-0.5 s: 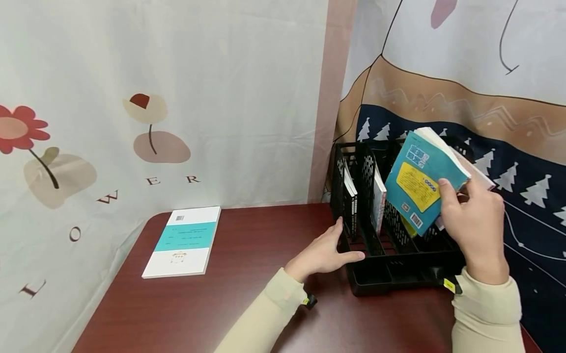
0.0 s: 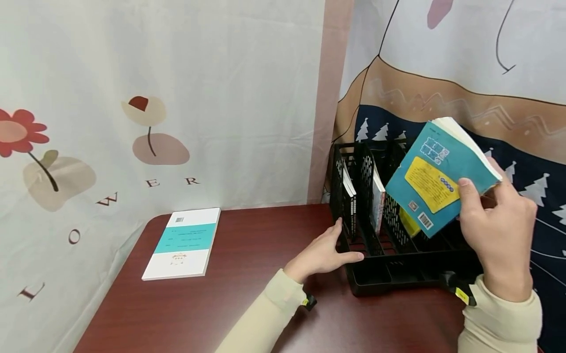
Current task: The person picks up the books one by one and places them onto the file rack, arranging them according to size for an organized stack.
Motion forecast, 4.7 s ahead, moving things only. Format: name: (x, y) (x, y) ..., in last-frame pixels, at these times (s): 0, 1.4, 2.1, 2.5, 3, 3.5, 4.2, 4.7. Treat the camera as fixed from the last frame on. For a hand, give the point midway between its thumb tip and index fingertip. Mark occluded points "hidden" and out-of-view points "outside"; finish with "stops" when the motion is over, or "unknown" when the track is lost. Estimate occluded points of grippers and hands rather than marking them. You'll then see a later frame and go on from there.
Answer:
blue book with yellow label: (440, 178) (385, 189) (379, 195) stops
left hand: (345, 235) (344, 235) (345, 235) (344, 236) (343, 236) (336, 224) (267, 225) (190, 231)
right hand: (464, 165) (380, 185) (374, 198) (375, 207) (381, 217) (364, 226) (314, 239) (295, 251)

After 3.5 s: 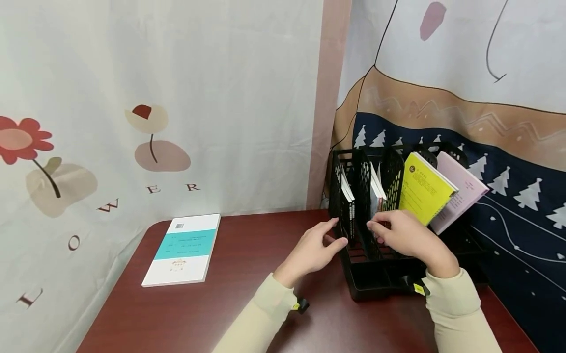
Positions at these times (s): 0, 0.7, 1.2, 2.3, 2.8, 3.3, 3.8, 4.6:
white book with teal band: (184, 248) (184, 248) (184, 248) (202, 248) (247, 242) (290, 223) (303, 220) (292, 254)
left hand: (336, 228) (267, 230) (190, 236) (172, 241) (223, 229) (263, 214) (273, 209) (274, 224)
right hand: (363, 230) (314, 244) (294, 256) (279, 258) (287, 246) (300, 219) (311, 211) (305, 232)

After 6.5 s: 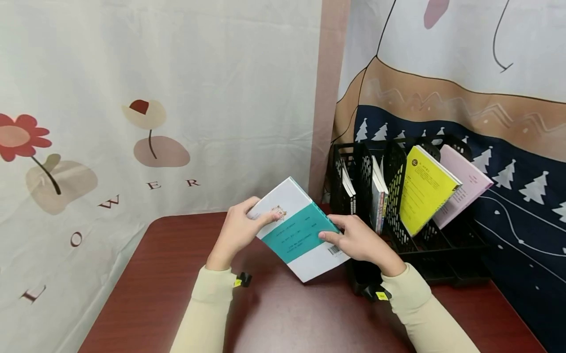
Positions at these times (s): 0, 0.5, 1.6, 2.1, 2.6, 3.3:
white book with teal band: (299, 231) (299, 205) (308, 221) (312, 226) (323, 220) (352, 227)
left hand: (266, 213) (269, 198) (278, 208) (278, 205) (284, 209) (296, 215)
right hand: (310, 233) (313, 213) (316, 205) (317, 212) (328, 207) (360, 213)

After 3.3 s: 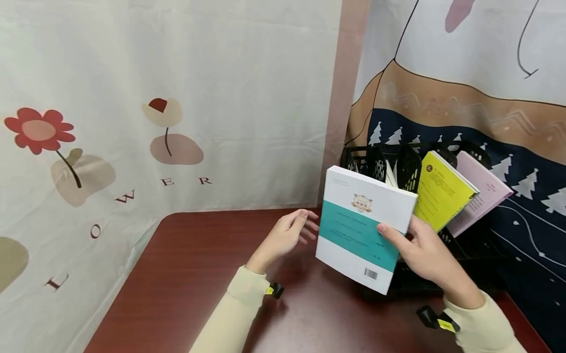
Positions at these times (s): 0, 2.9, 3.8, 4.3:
white book with teal band: (363, 230) hidden (473, 183) (475, 190)

